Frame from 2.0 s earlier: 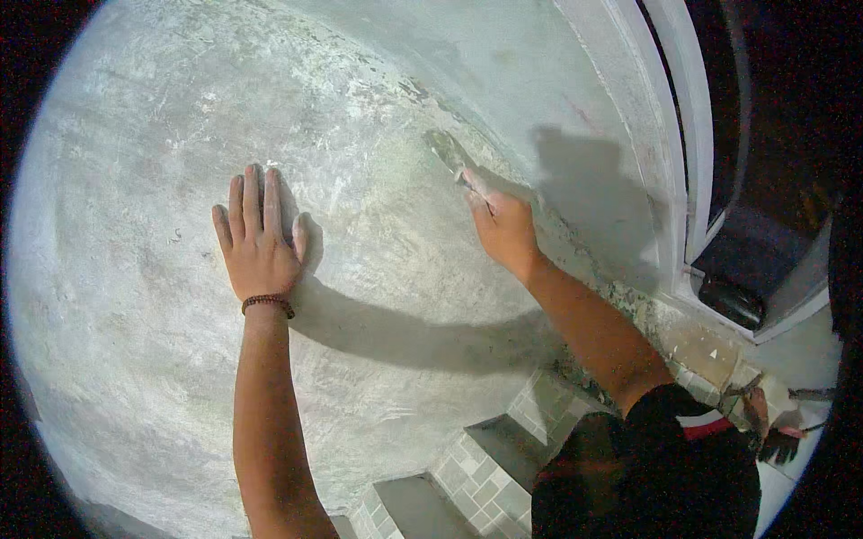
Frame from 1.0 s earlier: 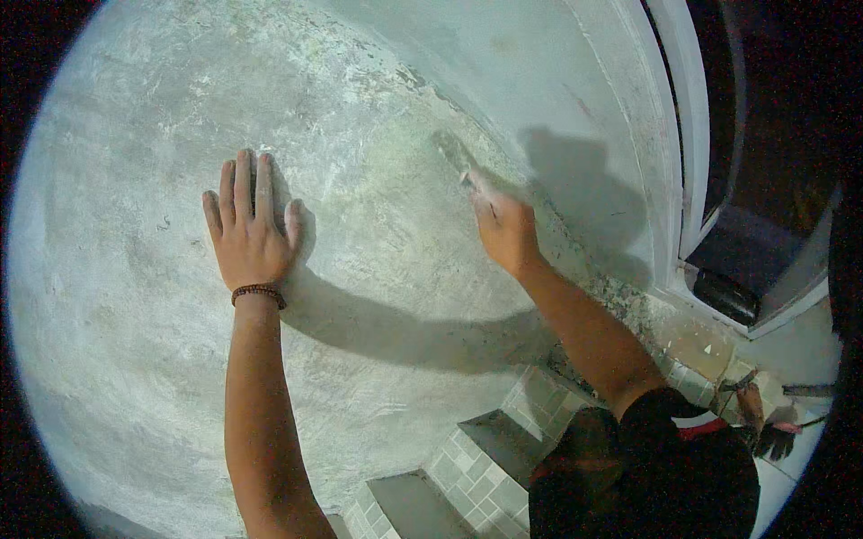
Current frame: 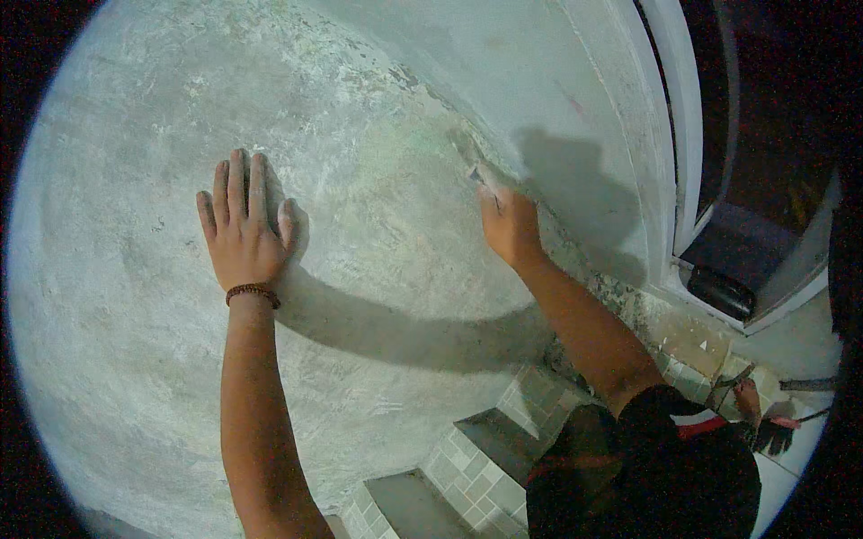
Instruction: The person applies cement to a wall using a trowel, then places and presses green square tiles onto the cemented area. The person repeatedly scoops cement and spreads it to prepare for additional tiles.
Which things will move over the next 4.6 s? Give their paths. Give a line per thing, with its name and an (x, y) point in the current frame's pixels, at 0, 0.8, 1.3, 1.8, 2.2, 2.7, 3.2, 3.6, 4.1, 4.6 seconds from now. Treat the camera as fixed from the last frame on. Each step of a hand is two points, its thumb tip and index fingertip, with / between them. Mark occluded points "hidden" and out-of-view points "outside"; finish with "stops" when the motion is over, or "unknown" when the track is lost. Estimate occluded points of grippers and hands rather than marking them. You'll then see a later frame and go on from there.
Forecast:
metal putty knife: (473, 166) (459, 159) (465, 160) (592, 362) (612, 351) (635, 359) (521, 223) (501, 198) (503, 190) (505, 186)
left hand: (277, 201)/(256, 154) (276, 199)/(258, 152) (278, 200)/(259, 153) (270, 201)/(252, 156) (263, 206)/(245, 163) (288, 193)/(266, 147) (310, 181)/(289, 130) (303, 176)/(287, 127) unknown
right hand: (479, 187)/(484, 177) (460, 186)/(464, 187) (469, 185)/(475, 182) (585, 375)/(588, 355) (610, 363)/(613, 340) (622, 371)/(626, 355) (521, 243)/(522, 228) (500, 213)/(505, 193) stops

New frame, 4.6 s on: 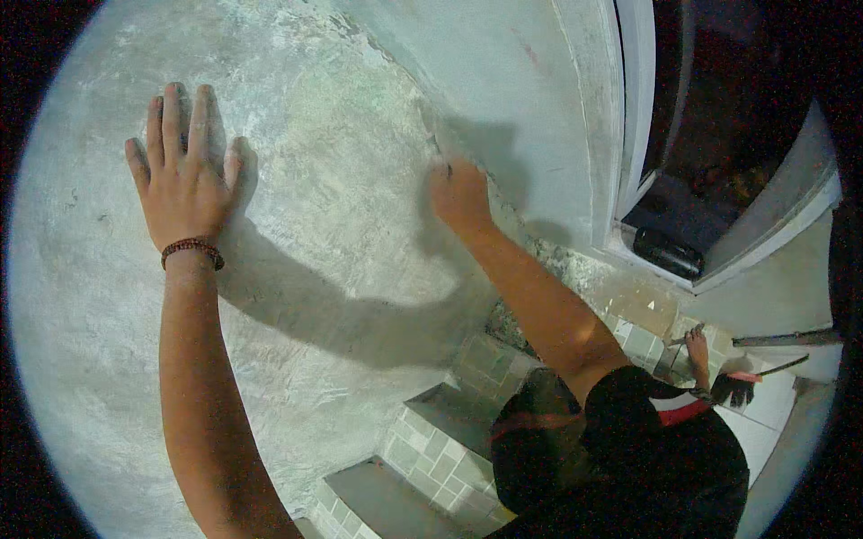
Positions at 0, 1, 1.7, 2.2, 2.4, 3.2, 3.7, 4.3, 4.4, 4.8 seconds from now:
metal putty knife: (440, 148) (400, 119) (448, 181) (573, 259) (614, 290) (469, 348) (248, 453) (240, 490) (247, 483) (255, 480)
left hand: (219, 143)/(204, 87) (224, 143)/(205, 89) (257, 131)/(223, 80) (164, 282)/(111, 266) (143, 409)/(115, 427) (213, 422)/(184, 437) (270, 460)/(272, 436) (256, 489)/(247, 495) (262, 482)/(251, 489) (274, 476)/(250, 482)
right hand: (430, 171)/(436, 158) (400, 146)/(408, 112) (450, 203)/(447, 186) (618, 305)/(618, 290) (618, 299)/(617, 281) (504, 372)/(490, 327) (300, 461)/(257, 439) (104, 371)/(71, 377) (102, 374)/(71, 383) (98, 379)/(70, 388)

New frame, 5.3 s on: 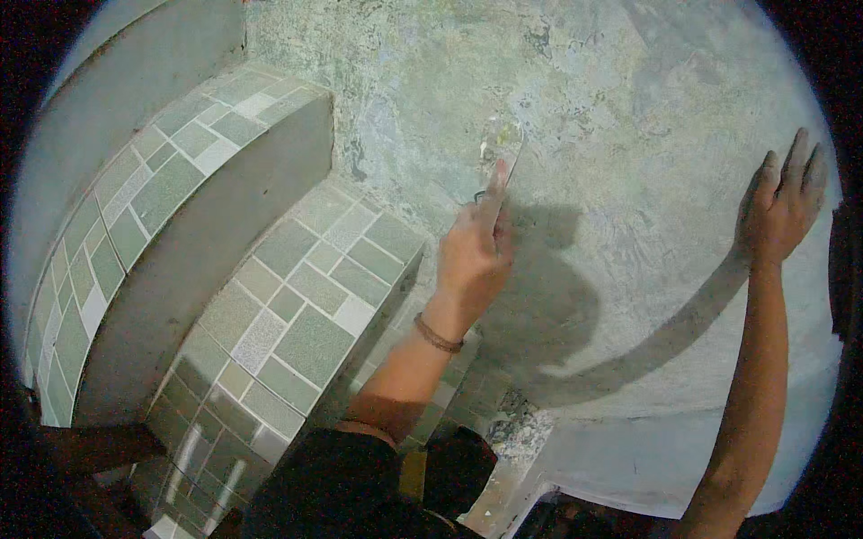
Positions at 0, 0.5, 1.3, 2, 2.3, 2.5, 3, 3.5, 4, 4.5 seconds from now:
metal putty knife: (496, 164) (459, 113) (425, 109) (350, 40) (348, 36) (324, 42) (496, 169) (481, 122) (486, 116) (513, 115)
left hand: (499, 210)/(496, 155) (476, 169)/(466, 114) (433, 137)/(418, 99) (367, 62)/(350, 33) (356, 49)/(334, 18) (348, 50)/(332, 34) (501, 211)/(492, 154) (484, 181)/(484, 126) (483, 181)/(491, 122) (506, 173)/(515, 109)

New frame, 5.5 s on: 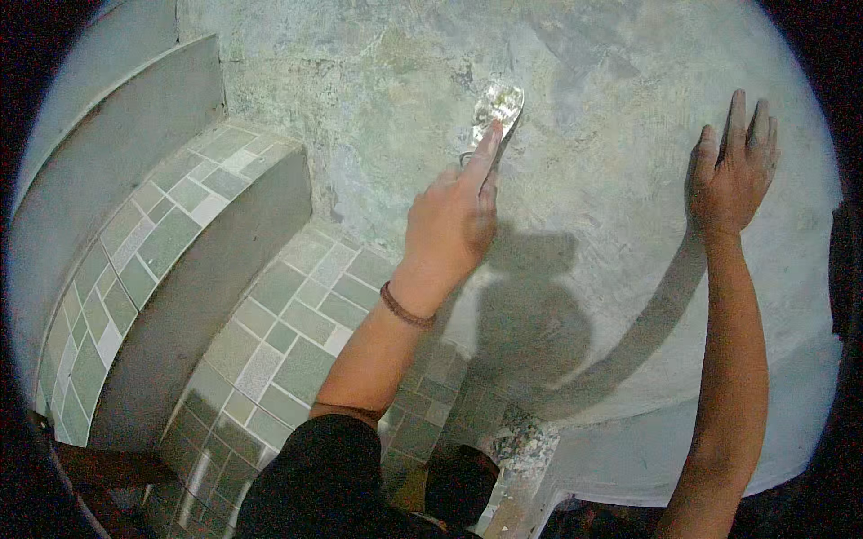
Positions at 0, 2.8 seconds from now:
metal putty knife: (489, 129) (450, 279)
left hand: (489, 187)/(493, 127) (461, 310)/(439, 278)

